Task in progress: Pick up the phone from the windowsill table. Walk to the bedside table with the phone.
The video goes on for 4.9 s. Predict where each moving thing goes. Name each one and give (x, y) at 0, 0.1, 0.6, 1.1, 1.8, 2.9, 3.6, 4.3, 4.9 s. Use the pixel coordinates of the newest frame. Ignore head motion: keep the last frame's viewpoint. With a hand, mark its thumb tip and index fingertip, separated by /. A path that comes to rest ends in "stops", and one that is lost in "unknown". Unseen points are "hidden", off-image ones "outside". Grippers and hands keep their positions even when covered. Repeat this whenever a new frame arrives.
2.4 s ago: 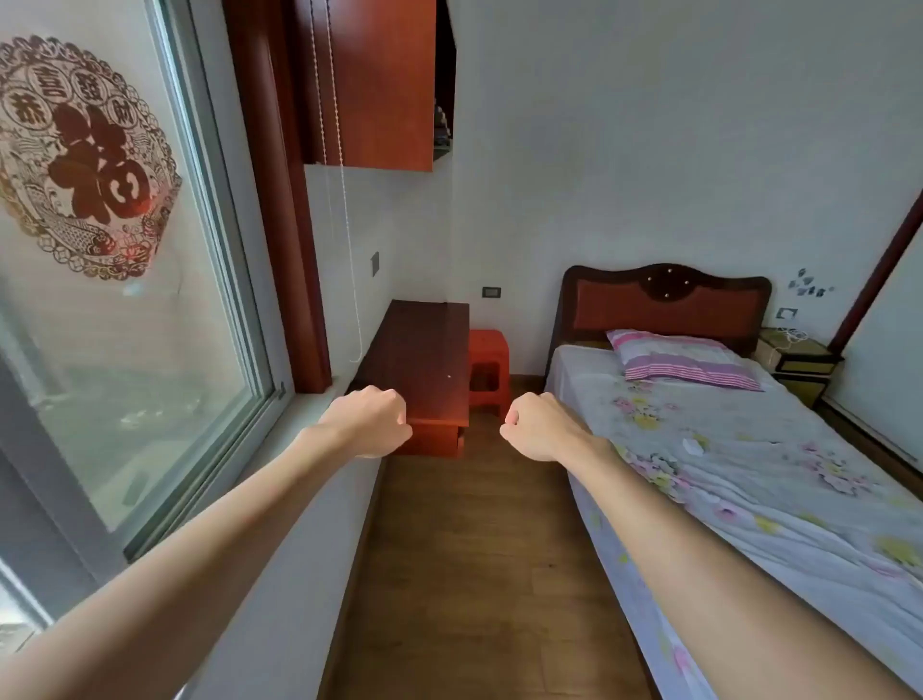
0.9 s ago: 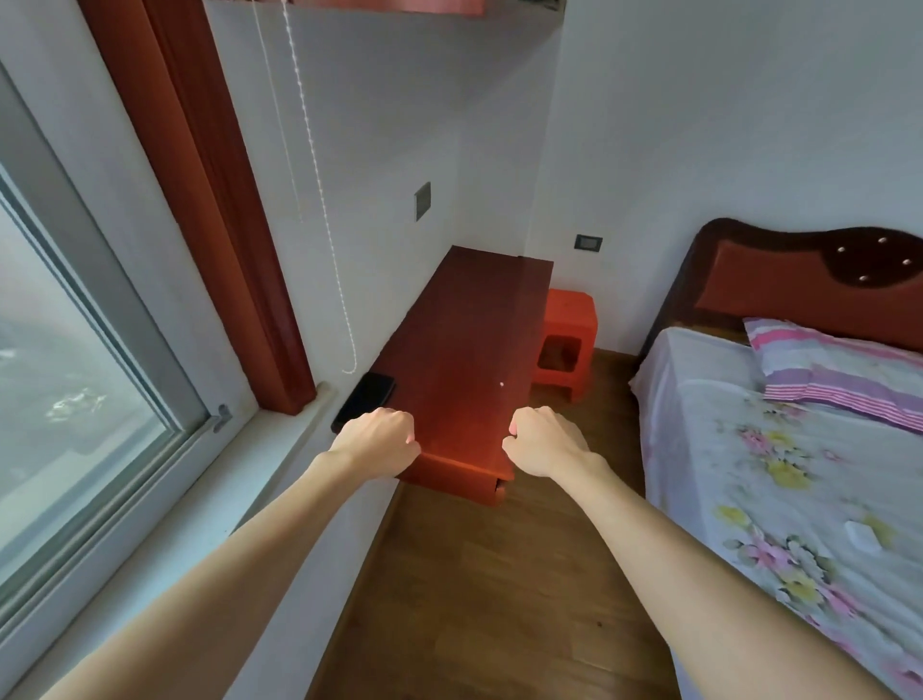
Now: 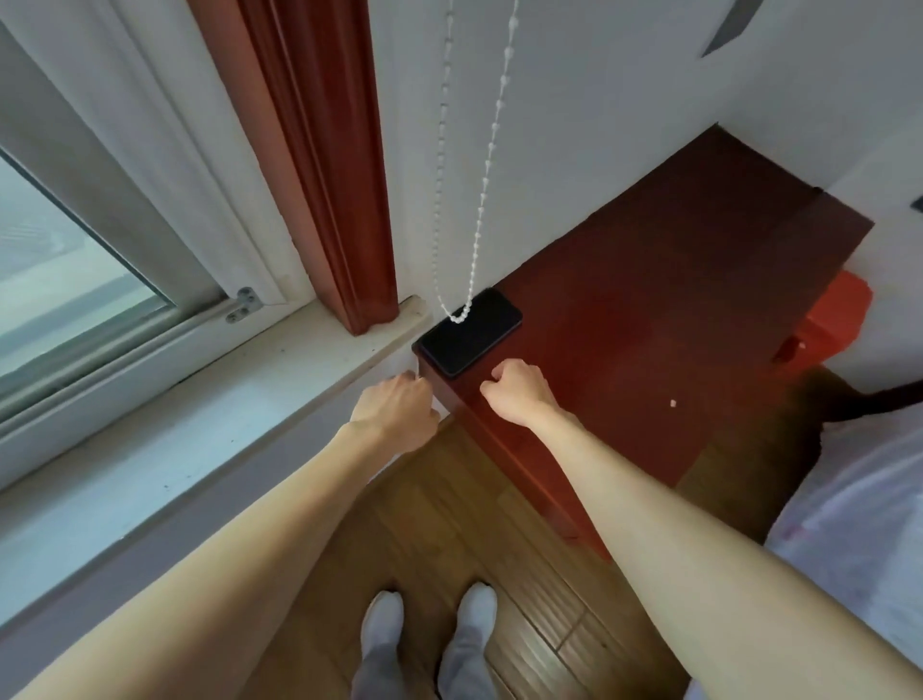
black smartphone in blue case: (469, 332) (469, 332) (470, 328) (486, 338) (769, 543) hidden hidden hidden hidden
left hand: (428, 400)/(423, 400) (430, 395)/(424, 394) (413, 385)/(410, 385) (419, 380)/(417, 379) (698, 506)/(691, 480) unknown
right hand: (487, 382)/(493, 381) (476, 371)/(486, 363) (479, 327)/(484, 336) (494, 343)/(500, 339) (864, 586)/(770, 502) unknown

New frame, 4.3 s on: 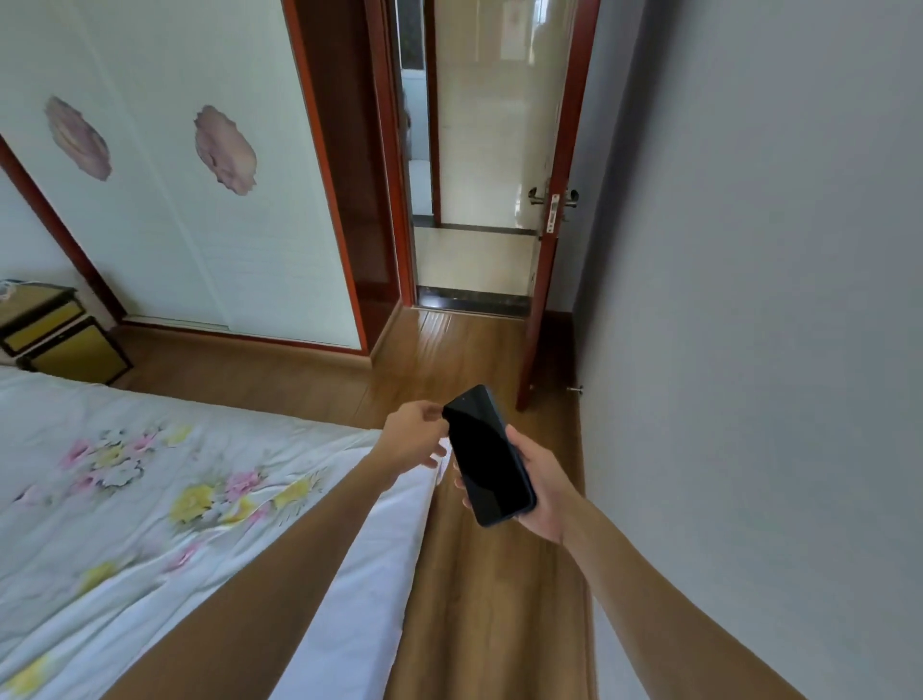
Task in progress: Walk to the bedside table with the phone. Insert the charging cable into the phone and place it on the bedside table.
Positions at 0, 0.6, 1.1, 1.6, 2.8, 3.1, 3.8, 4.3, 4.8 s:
black smartphone in blue case: (489, 455) (477, 298) (417, 247) (349, 227) (126, 196) (73, 208) outside outside outside
left hand: (449, 422)/(454, 417) (442, 285)/(443, 288) (388, 237)/(386, 241) (321, 227)/(317, 232) (96, 196)/(87, 201) (39, 208)/(32, 214) outside outside outside
right hand: (501, 429)/(469, 436) (485, 280)/(462, 293) (417, 232)/(403, 248) (343, 214)/(335, 233) (118, 185)/(111, 200) (63, 197)/(57, 213) outside outside outside

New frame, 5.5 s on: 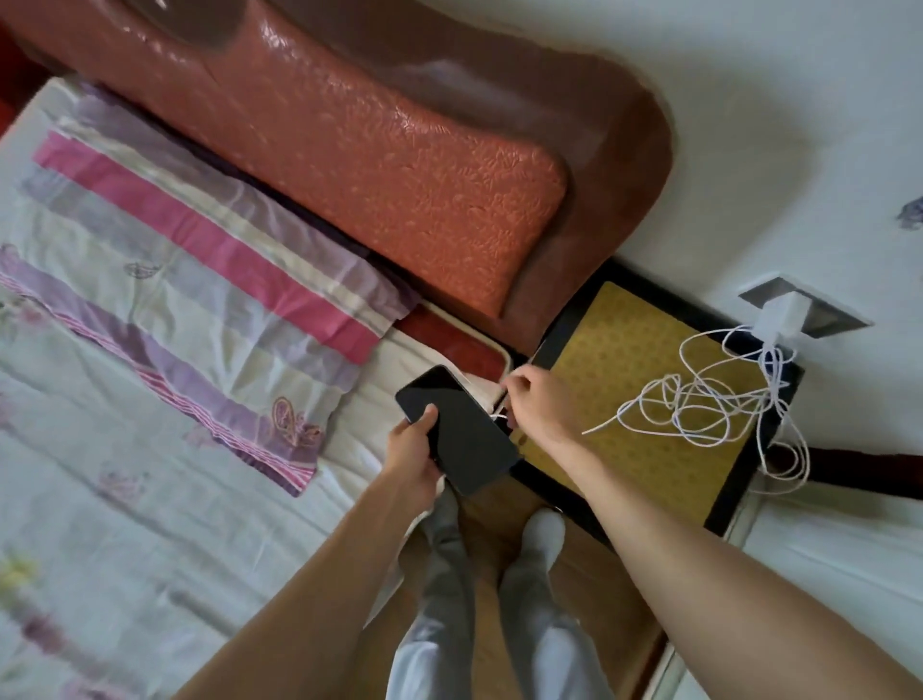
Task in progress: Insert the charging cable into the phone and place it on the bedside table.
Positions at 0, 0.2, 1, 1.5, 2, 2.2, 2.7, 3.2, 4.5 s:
black smartphone in blue case: (457, 429) (434, 437) (478, 394) (618, 383) (638, 404) (653, 410) (631, 428) (615, 430) (640, 441)
white charging cable: (707, 403) (700, 402) (768, 405) (876, 456) outside outside outside outside (846, 453)
left hand: (439, 410)/(445, 410) (417, 422)/(425, 423) (463, 388)/(476, 383) (586, 355)/(631, 364) (606, 364)/(678, 396) (624, 366)/(691, 400) (601, 373)/(651, 422) (577, 372)/(634, 438) (599, 382)/(643, 421)
right hand: (515, 378)/(503, 391) (489, 402)/(481, 399) (635, 388)/(612, 408) (801, 494)/(746, 478) (840, 556)/(792, 539) (879, 573)/(817, 556) (803, 562)/(779, 618) (768, 557)/(733, 591) (679, 469)/(648, 474)

